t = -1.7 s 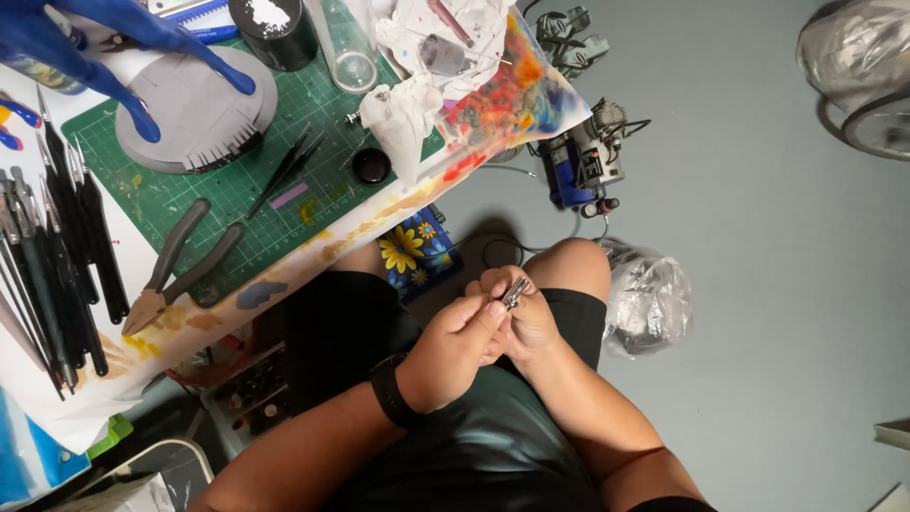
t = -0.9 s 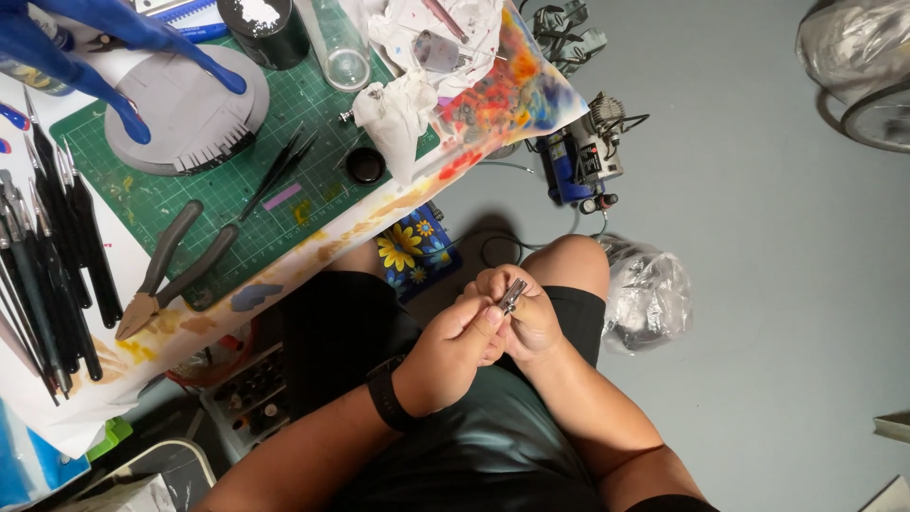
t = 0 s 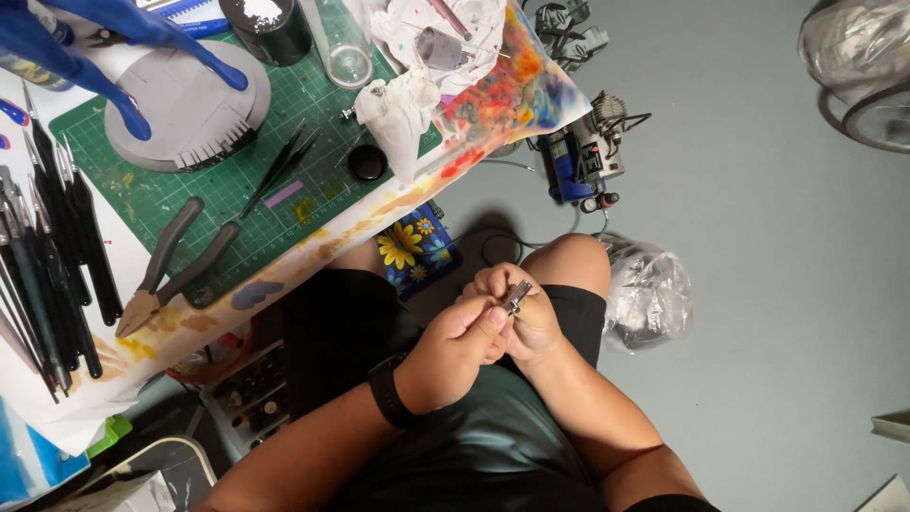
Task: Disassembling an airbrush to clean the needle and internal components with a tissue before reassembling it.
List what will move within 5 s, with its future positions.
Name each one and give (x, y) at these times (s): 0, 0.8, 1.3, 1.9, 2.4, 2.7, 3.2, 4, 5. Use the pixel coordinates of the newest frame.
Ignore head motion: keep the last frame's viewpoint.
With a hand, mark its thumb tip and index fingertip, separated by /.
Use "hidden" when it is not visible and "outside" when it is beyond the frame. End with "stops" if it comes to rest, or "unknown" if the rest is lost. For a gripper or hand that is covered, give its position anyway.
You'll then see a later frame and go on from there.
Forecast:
silver airbrush body: (515, 300) (503, 286) stops
left hand: (499, 307)/(511, 338) (486, 292)/(496, 323) (483, 290)/(503, 313) stops
right hand: (508, 289)/(496, 297) (503, 279)/(495, 284) (513, 316)/(522, 302) (505, 305)/(511, 294) stops

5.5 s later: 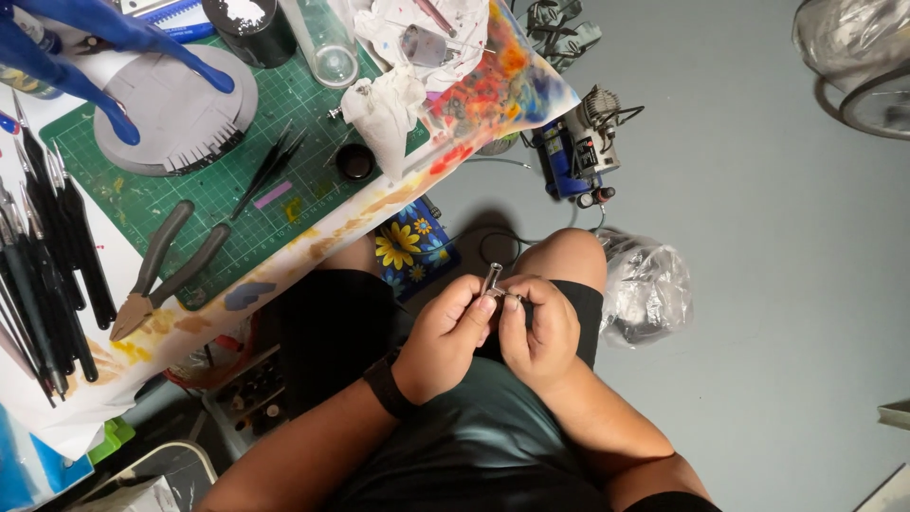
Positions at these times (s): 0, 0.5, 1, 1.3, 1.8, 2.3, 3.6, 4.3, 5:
silver airbrush body: (491, 284) (491, 288) (492, 290) (503, 297) (507, 304) (504, 302) (506, 307) (505, 313) (508, 316)
left hand: (488, 297)/(503, 305) (490, 302)/(499, 312) (493, 303)/(501, 317) (501, 307)/(494, 308) (479, 310)/(484, 313) (471, 309)/(479, 321) (463, 308)/(474, 322) (461, 316)/(469, 330) (460, 315)/(474, 332)
right hand: (511, 297)/(510, 288) (514, 298)/(510, 289) (513, 297)/(509, 292) (514, 296)/(508, 289) (509, 298)/(496, 295) (504, 300)/(494, 294) (506, 300)/(500, 307) (510, 304)/(504, 317) (514, 311)/(506, 315)

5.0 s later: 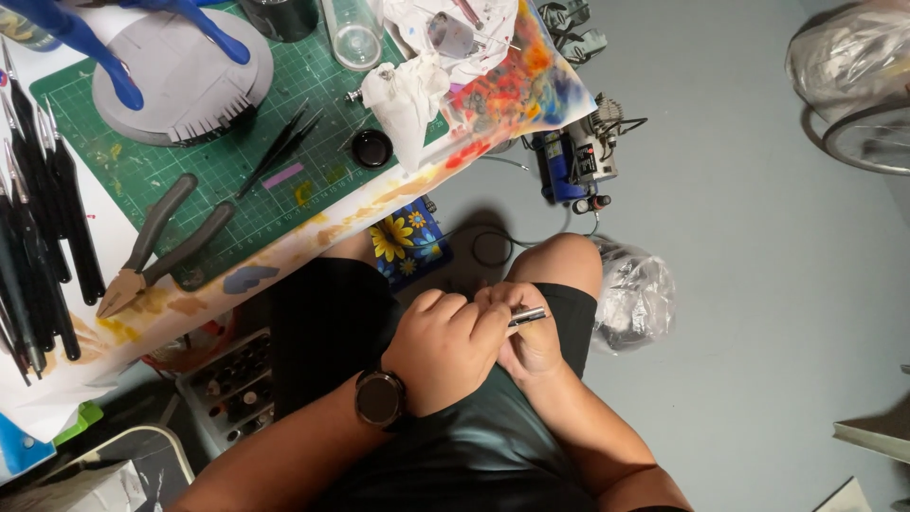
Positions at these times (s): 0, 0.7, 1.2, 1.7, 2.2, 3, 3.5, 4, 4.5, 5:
silver airbrush body: (523, 317) (493, 292) (478, 287) (481, 291) (484, 296) (487, 294) (493, 303) (496, 307) (515, 312) (513, 316)
left hand: (476, 314)/(487, 332) (489, 292)/(494, 302) (475, 279)/(490, 298) (477, 285)/(494, 305) (480, 291)/(498, 310) (485, 296)/(499, 309) (489, 300)/(496, 314) (491, 306)/(507, 316) (508, 315)/(516, 296) (509, 324)/(508, 305)
right hand: (519, 312)/(509, 315) (507, 304)/(504, 298) (529, 298)/(517, 292) (523, 294)/(509, 291) (522, 292)/(521, 283) (495, 262)/(492, 251) (487, 259)/(481, 255) stops

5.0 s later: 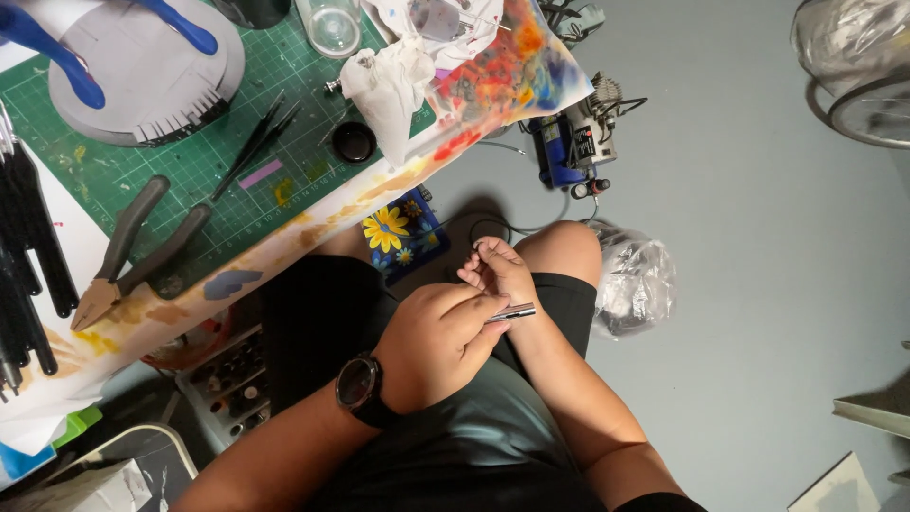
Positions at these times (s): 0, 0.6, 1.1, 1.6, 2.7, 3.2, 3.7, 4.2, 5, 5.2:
silver airbrush body: (509, 313) (506, 312) (506, 314) (507, 316) (481, 297) (487, 308) (488, 312) (491, 314) stops
small metal airbrush trigger piece: hidden hidden hidden hidden (537, 286) (514, 311) stops
left hand: (504, 321)/(503, 302) (503, 321)/(501, 302) (505, 323)/(503, 305) (506, 324)/(501, 306) (485, 297)/(490, 281) (494, 308)/(502, 296) (496, 310)/(499, 303) (498, 317)/(500, 305) stops
right hand: (480, 245)/(476, 245) (479, 247)/(475, 248) (479, 246)/(476, 246) (478, 247)/(474, 244) (531, 288)/(533, 274) (520, 312)/(517, 308) (515, 317)/(516, 311) (517, 320)/(515, 311) (515, 324)/(521, 314) (514, 325)/(522, 319)

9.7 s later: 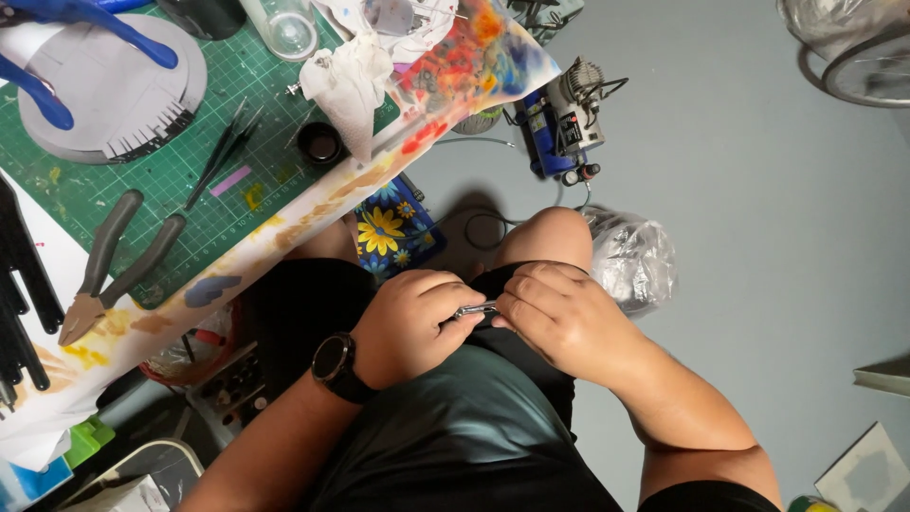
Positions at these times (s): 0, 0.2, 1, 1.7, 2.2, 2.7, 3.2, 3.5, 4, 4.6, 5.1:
silver airbrush body: (473, 309) (473, 309) (481, 308) (472, 308) (477, 312) (479, 312) (459, 289) (434, 252) (428, 246) stops
left hand: (476, 308)/(482, 301) (476, 309)/(482, 302) (477, 307)/(480, 303) (473, 309)/(480, 303) (472, 313)/(483, 312) (475, 313)/(485, 308) (470, 305)/(471, 281) (439, 253)/(441, 242) (432, 248)/(433, 246) stops
right hand: (498, 307)/(500, 303) (499, 306)/(501, 303) (496, 306)/(500, 306) (484, 331)/(477, 289) (482, 329)/(475, 290) (480, 331)/(474, 290) (482, 296)/(478, 278) (447, 263)/(447, 249) (439, 252)/(435, 252) stops

